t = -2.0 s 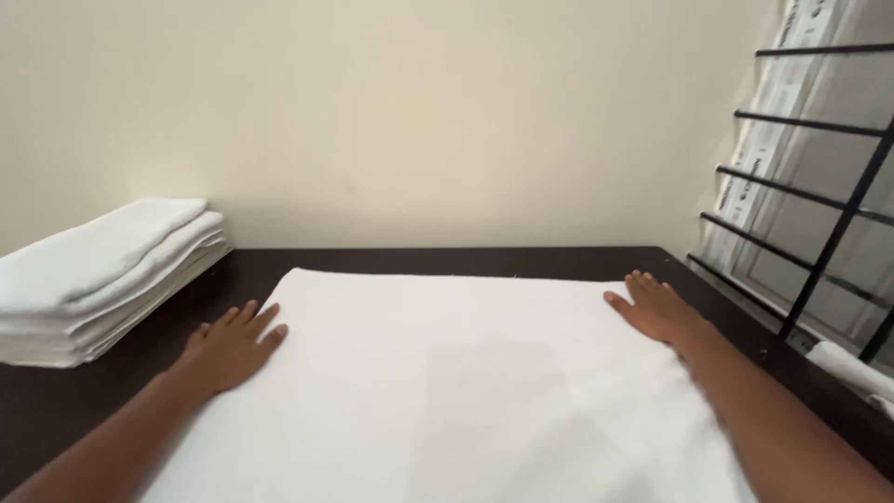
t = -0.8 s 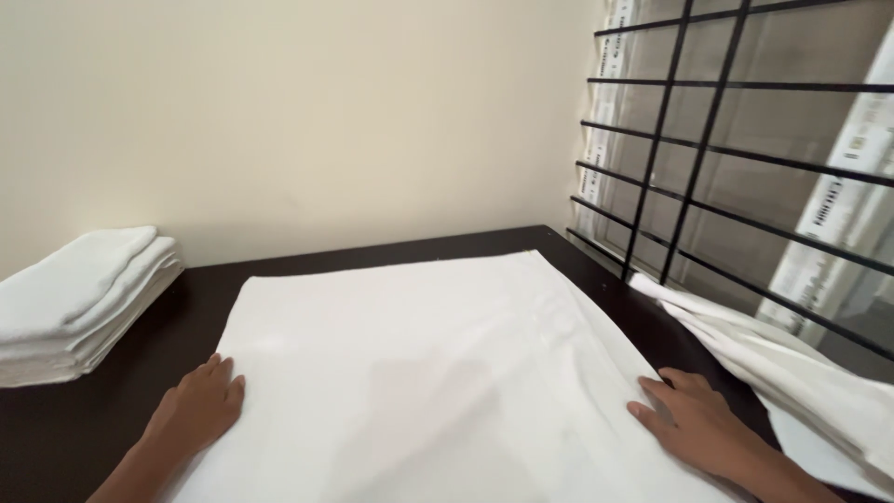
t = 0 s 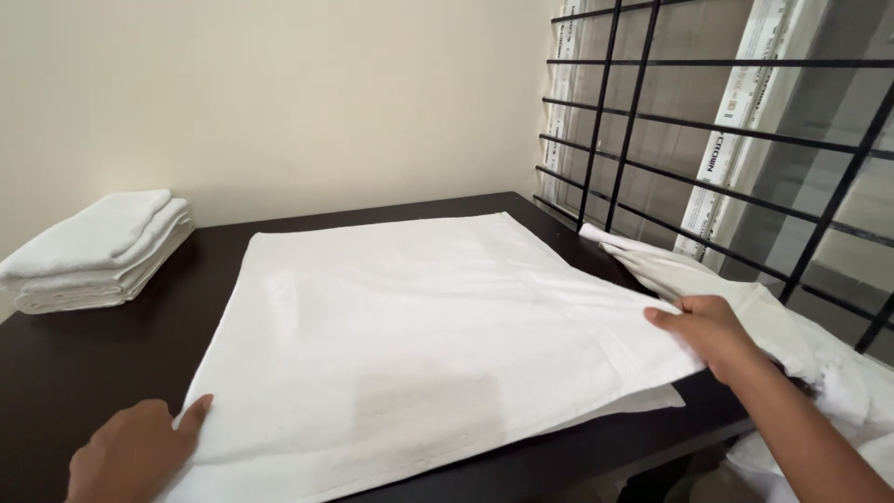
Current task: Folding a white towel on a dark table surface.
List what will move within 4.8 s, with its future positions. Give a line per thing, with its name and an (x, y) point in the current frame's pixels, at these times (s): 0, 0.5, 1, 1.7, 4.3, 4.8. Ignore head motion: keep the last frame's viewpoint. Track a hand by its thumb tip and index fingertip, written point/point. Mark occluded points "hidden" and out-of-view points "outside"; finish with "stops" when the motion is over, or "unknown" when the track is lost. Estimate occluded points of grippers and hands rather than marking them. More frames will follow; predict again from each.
left hand: (201, 409)/(162, 450) (196, 406)/(152, 453) (124, 493)/(128, 482) outside/(69, 501) unknown
right hand: (645, 315)/(665, 332) (673, 309)/(673, 321) (682, 340)/(688, 353) (662, 339)/(669, 346) (671, 392)/(700, 392) (725, 391)/(740, 397)

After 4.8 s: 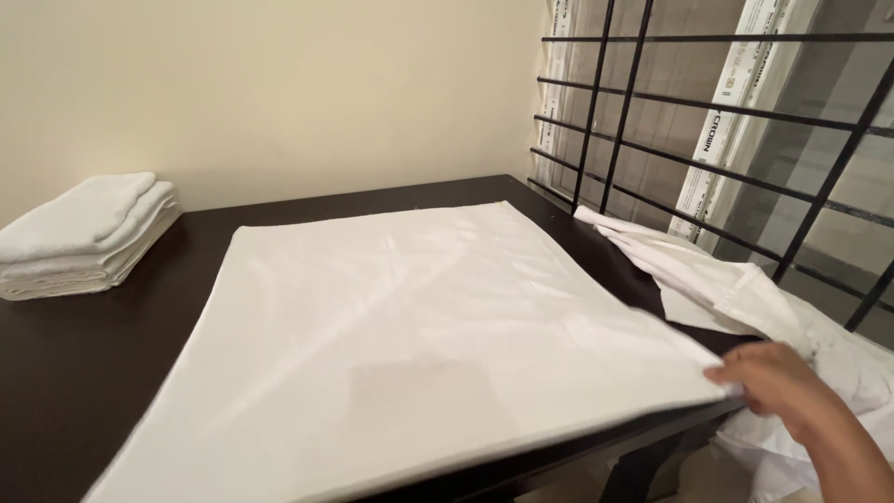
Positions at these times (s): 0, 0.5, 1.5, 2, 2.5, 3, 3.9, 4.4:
white towel: (398, 319) (399, 329) (385, 330) (378, 331) (377, 317) (364, 310) (373, 293) (373, 299)
right hand: (706, 375)/(721, 382) (626, 316)/(657, 329) (570, 274)/(581, 285) (575, 280)/(588, 291) (578, 275)/(596, 290) (584, 276)/(593, 285) (584, 278)/(598, 286) (589, 277)/(614, 283)

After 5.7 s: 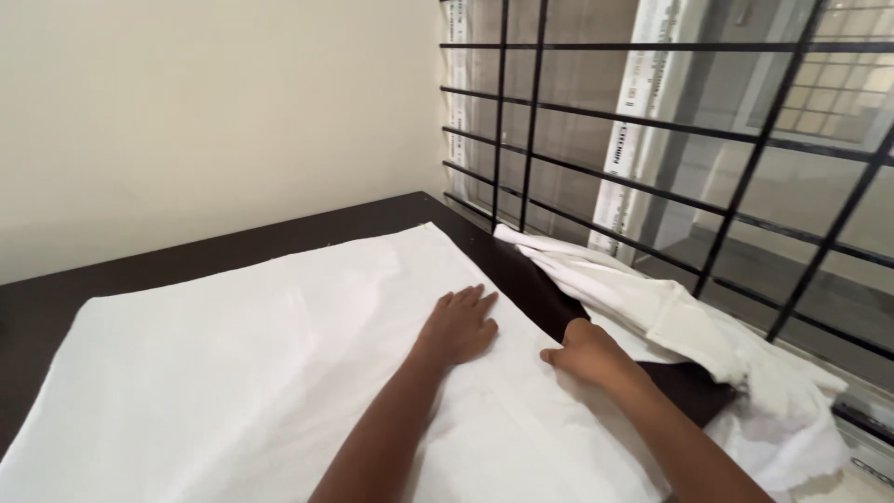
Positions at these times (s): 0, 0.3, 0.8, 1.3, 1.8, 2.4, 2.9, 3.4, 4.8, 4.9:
white towel: (286, 384) (282, 388) (287, 388) (272, 396) (296, 402) (301, 379) (305, 372) (312, 364) stops
left hand: (490, 323)/(491, 293) (489, 322)/(491, 293) (491, 321)/(493, 293) (371, 294)/(369, 273) (38, 374)/outside (61, 329)/(44, 335) (51, 307)/(27, 299) (192, 289)/(187, 275) (129, 321)/(108, 301) (131, 319)/(111, 299)
right hand: (546, 353)/(569, 350) (578, 399)/(613, 417) (599, 408)/(644, 442) (460, 326)/(482, 314) (437, 253)/(451, 255) (437, 232)/(448, 227) (436, 219)/(448, 214) (357, 246)/(356, 232) (374, 265)/(392, 236) (375, 274)/(389, 245)

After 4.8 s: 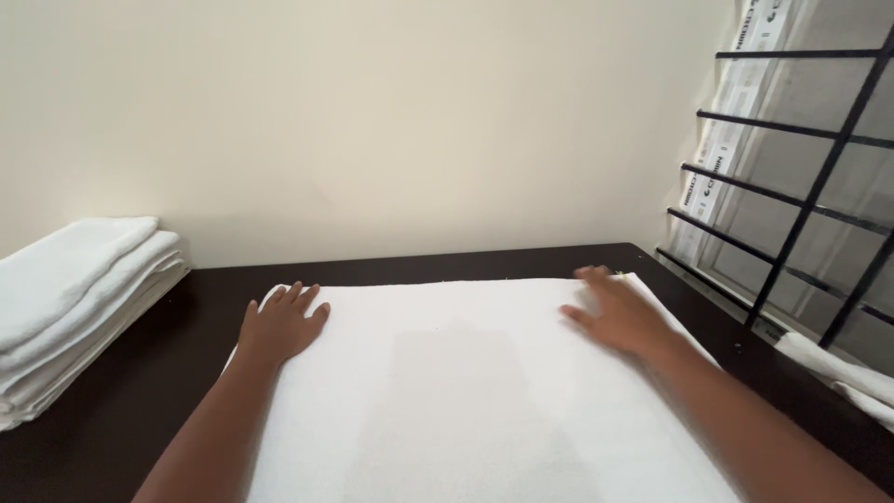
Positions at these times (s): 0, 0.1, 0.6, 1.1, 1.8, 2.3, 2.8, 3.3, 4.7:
left hand: (323, 309)/(310, 285) (325, 308)/(312, 283) (357, 310)/(345, 280) (647, 404)/(619, 353) (448, 337)/(429, 312) (286, 310)/(268, 315) (287, 285)/(276, 279) (293, 300)/(314, 283) (355, 298)/(330, 276)
right hand: (571, 311)/(592, 278) (571, 322)/(587, 289) (623, 323)/(650, 295) (600, 323)/(626, 291) (600, 318)/(628, 305) (643, 314)/(662, 305) (651, 294)/(666, 284) (665, 297)/(650, 291) (600, 302)/(620, 282)

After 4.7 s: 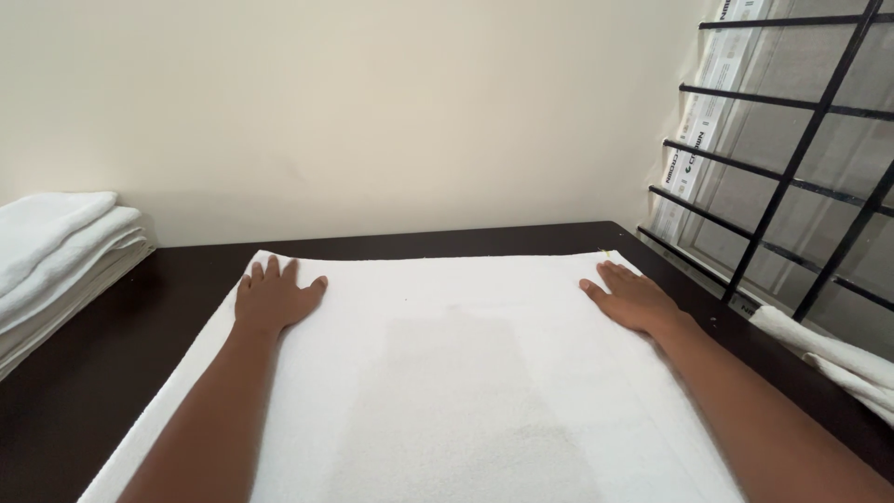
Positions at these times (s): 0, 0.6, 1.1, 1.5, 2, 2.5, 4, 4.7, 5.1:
white towel: (450, 374) (450, 374) (450, 374) (450, 374) (450, 374) (458, 375) (452, 358) (433, 137) (417, 228)
left hand: (323, 283)/(297, 260) (302, 277)/(280, 263) (433, 410)/(428, 374) outside/(441, 491) outside/(435, 461) outside outside unknown
right hand: (584, 285)/(604, 264) (568, 291)/(594, 266) (558, 291)/(590, 268) (557, 309)/(585, 301) (669, 450)/(678, 399) outside (863, 482)/(819, 413) outside outside

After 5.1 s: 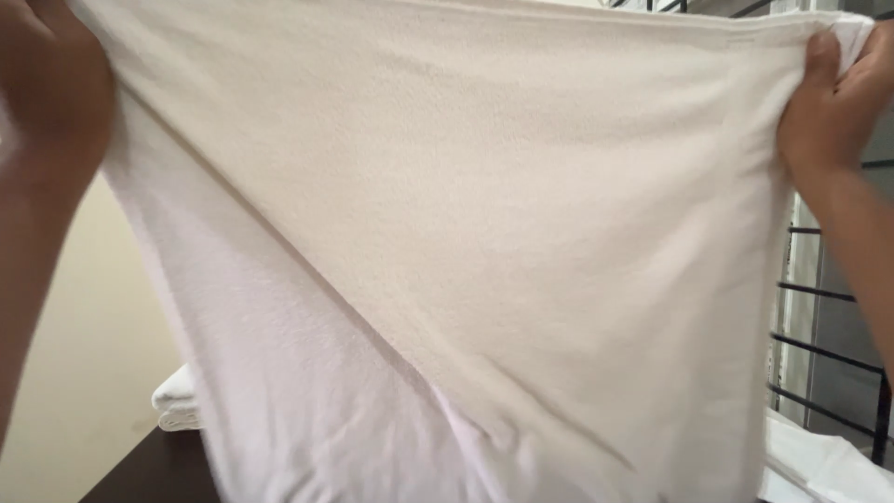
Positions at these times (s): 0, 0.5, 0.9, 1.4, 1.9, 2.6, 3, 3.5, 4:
white towel: (468, 293) (448, 377) (464, 422) (468, 460) (468, 455) (470, 448) stops
left hand: (62, 1)/(84, 10) (164, 93)/(153, 104) (292, 289)/(285, 297) (307, 357)/(300, 364) (299, 363)/(304, 361) (309, 359)/(302, 363) (309, 353)/(305, 358) (316, 355)/(314, 351) (402, 378)/(399, 361)
right hand: (823, 57)/(833, 57) (696, 119)/(721, 139) (618, 272)/(630, 267) (577, 327)/(587, 324) (584, 331)/(584, 324) (589, 316)/(591, 308) (589, 309)/(596, 309) (581, 318)/(586, 314) (475, 369)/(477, 347)

